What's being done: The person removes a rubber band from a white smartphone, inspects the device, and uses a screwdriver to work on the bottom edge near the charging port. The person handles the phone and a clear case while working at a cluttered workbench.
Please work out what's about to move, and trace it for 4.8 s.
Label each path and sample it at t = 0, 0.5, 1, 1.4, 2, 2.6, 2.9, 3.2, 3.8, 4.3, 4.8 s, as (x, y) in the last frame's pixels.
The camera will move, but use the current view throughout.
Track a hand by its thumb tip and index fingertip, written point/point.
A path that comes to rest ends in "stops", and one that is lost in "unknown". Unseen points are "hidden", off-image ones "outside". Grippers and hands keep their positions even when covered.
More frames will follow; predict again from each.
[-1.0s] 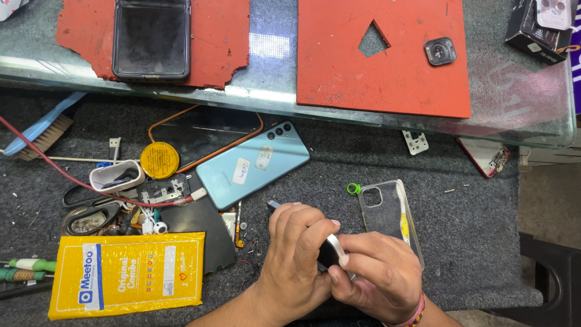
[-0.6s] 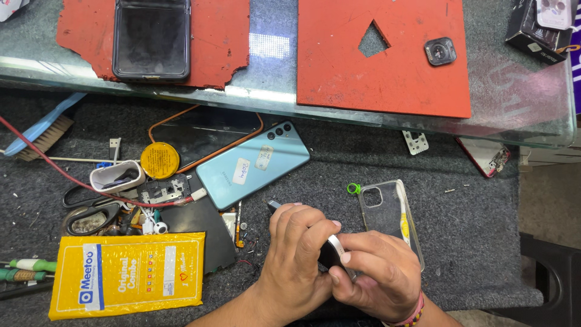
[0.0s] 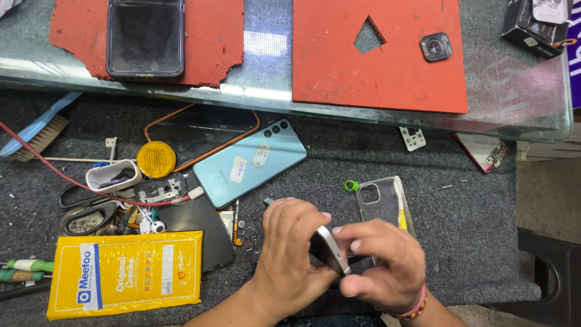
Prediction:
white iPhone: (329, 250) (302, 239) (299, 236) (298, 240) (311, 246) (314, 246) (313, 247) (313, 247) (297, 242) (313, 235) (320, 220)
black tweezers: hidden (343, 268) (339, 267) (367, 256) (375, 251) (388, 248) (392, 258) (383, 228) (339, 237) hidden hidden
left hand: (348, 249)/(326, 215) (325, 234)/(294, 202) (327, 236)/(288, 194) (334, 245)/(288, 195) (339, 251)/(307, 204) (342, 250)/(308, 204) (340, 250)/(308, 203) (340, 248)/(309, 204) (320, 274)/(284, 197) (297, 270)/(281, 189) (302, 240)/(283, 202)
right hand: (337, 280)/(359, 242) (349, 256)/(350, 245) (355, 277)/(345, 260) (370, 269)/(366, 259) (361, 254)/(370, 243) (350, 250)/(364, 233) (355, 255)/(370, 238) (357, 231)/(371, 195) (319, 289)/(327, 201) (326, 278)/(314, 205) (323, 263)/(324, 195)

